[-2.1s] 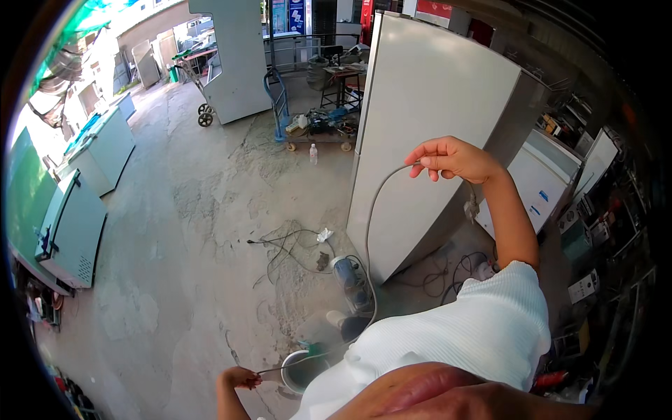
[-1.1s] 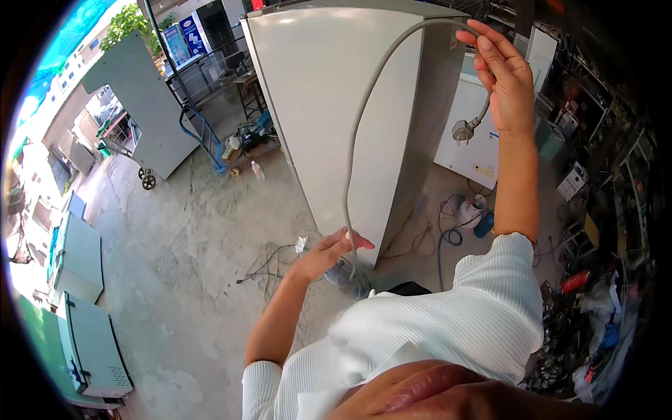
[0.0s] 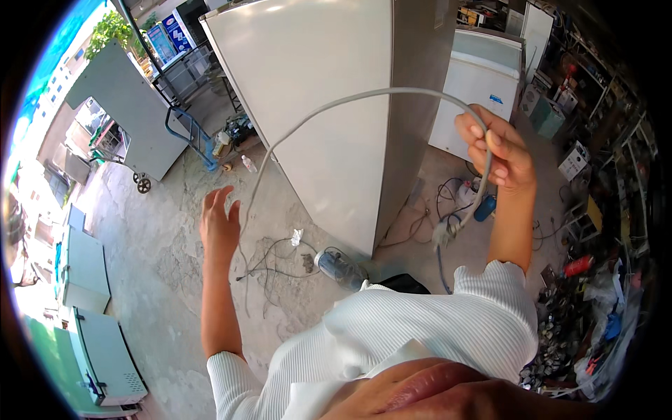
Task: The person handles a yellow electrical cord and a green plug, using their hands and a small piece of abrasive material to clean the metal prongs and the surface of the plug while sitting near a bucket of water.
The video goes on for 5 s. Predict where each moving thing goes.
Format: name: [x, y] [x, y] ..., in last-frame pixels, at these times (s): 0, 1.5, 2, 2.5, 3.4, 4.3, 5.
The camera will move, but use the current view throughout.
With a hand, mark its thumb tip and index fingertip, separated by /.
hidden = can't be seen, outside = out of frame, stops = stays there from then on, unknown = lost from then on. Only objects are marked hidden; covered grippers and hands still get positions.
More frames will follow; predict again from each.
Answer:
gray power cord with plug: [341, 101] [375, 57] [448, 51] [500, 95] outside [279, 73] hidden
left hand: [234, 199]/[225, 191] outside unknown
right hand: [499, 131]/[478, 135] [477, 205]/[479, 206] [482, 201]/[483, 199] [509, 62]/[505, 64] [480, 47]/[483, 45] [410, 235]/[412, 234] [311, 319]/[309, 313]

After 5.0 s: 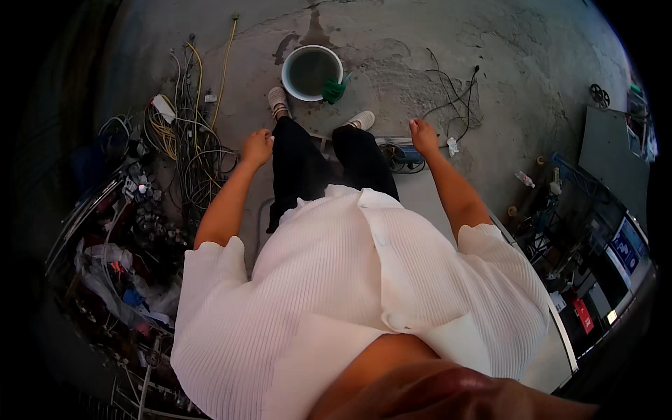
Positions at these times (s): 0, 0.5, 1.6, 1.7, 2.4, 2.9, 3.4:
left hand: [273, 136]/[270, 129] [261, 106]/[260, 97] [249, 105]/[246, 102] [242, 107]/[238, 104] [270, 154]/[272, 153] [254, 122]/[255, 121] [227, 93]/[224, 92]
right hand: [411, 123]/[415, 123] [369, 118]/[364, 111] [370, 96]/[383, 93] [366, 95]/[379, 91] [393, 94]/[404, 91] [406, 99]/[405, 105] [410, 104]/[410, 109]

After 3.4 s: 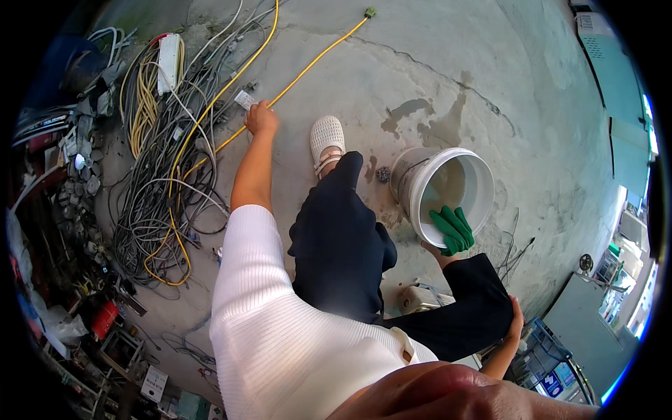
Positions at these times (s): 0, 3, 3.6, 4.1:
yellow cord with green plug: [271, 104] [308, 176] [416, 57] [458, 94]
right hand: [518, 298]/[508, 297] [613, 267]/[614, 261] [566, 214]/[565, 207] [544, 211]/[541, 206]

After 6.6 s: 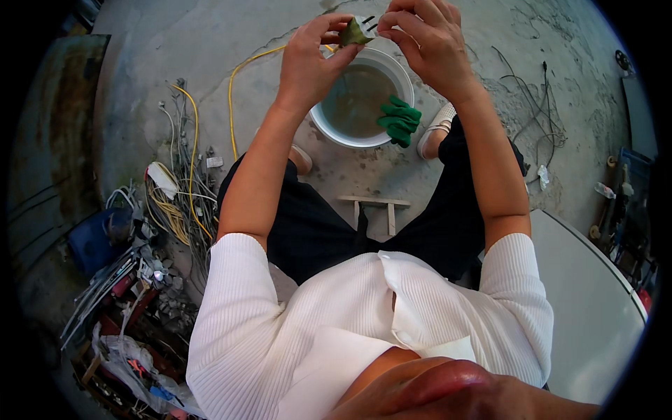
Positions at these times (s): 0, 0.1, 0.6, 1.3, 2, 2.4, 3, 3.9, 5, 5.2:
yellow cord with green plug: [239, 66] [240, 63] [236, 69] [239, 67] [233, 71] [226, 75] [220, 101] [210, 111] [190, 89] [200, 100]
steel wool scrubber: [309, 139] [309, 139] [309, 139] [309, 139] [309, 139] [309, 139] [309, 139] [309, 139] [303, 135] [349, 100]
left hand: [357, 48]/[347, 18] [361, 39]/[348, 8] [376, 46]/[359, 8] [356, 48]/[349, 41] [360, 57]/[353, 49] [317, 56]/[316, 47] [326, 93]/[324, 83] [279, 60]/[285, 61] [223, 55]/[241, 42] [258, 53]/[271, 50]
right hand: [399, 25]/[395, 14] outside [407, 25]/[399, 20] [429, 22]/[411, 22] [416, 28]/[390, 27] [385, 26]/[380, 17] [334, 73]/[329, 70] [334, 116]/[332, 114] [311, 137]/[307, 127] [349, 98]/[346, 92]

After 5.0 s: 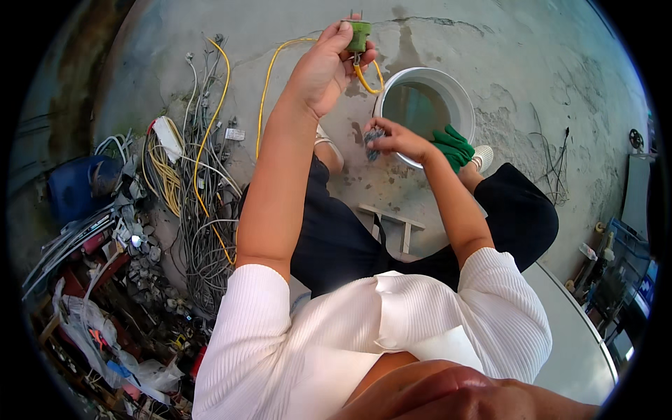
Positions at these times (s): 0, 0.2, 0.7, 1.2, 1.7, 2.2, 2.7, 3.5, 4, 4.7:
yellow cord with green plug: [281, 46] [285, 64] [288, 47] [307, 32] [302, 31] [293, 34] [303, 32] [301, 33] [305, 32] [308, 30]
steel wool scrubber: [373, 142] [408, 117] [413, 95] [419, 70] [424, 43] [423, 51] [445, 41] [438, 55] [458, 47] [464, 78]
left hand: [345, 27]/[364, 24] [381, 45]/[389, 47] [426, 122]/[421, 135] [398, 50]/[407, 48] [416, 40]/[424, 37] [405, 41]/[414, 39] [421, 41]/[429, 40] [423, 42]/[429, 40] [431, 45]/[437, 41] [408, 40]/[429, 40]
right hand: [372, 145]/[368, 133] [405, 116]/[402, 108] [394, 119]/[393, 116] [432, 106]/[429, 106] [426, 35]/[428, 30] [417, 48]/[414, 41] [434, 39]/[437, 35] [430, 44]/[432, 40] [445, 36]/[449, 34] [465, 69]/[468, 66]

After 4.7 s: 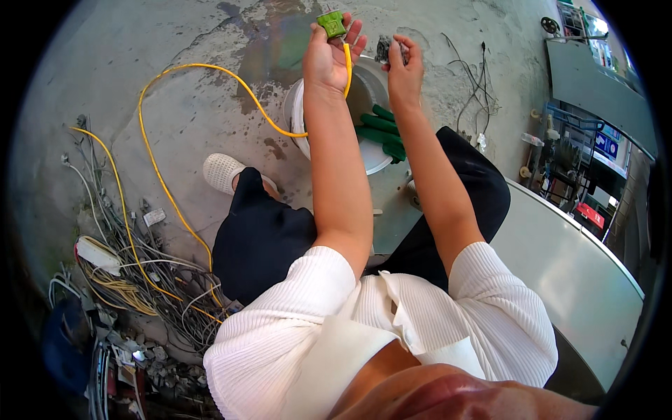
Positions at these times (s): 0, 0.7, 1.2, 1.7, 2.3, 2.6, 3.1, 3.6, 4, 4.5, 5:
steel wool scrubber: [388, 50] [365, 78] [381, 9] [371, 18] [372, 26] [373, 24] [369, 36] [378, 34] [375, 31] [382, 29] [381, 59]
left hand: [310, 26]/[339, 18] [323, 23]/[331, 21] [333, 11]/[341, 8] [335, 18]/[341, 13] [335, 19]/[338, 10] [330, 19]/[335, 8] [332, 16]/[339, 8] [337, 19]/[345, 11] [329, 21]/[340, 13] [332, 20]/[344, 13] [321, 26]/[339, 21]
right hand: [393, 43]/[395, 37] [373, 67]/[373, 59] [367, 0]/outside [357, 12]/[368, 7] [353, 21]/[360, 18] [358, 20]/[365, 16] [361, 26]/[368, 27] [363, 27]/[372, 28] [360, 23]/[369, 24] [366, 22]/[374, 25] [385, 46]/[382, 47]

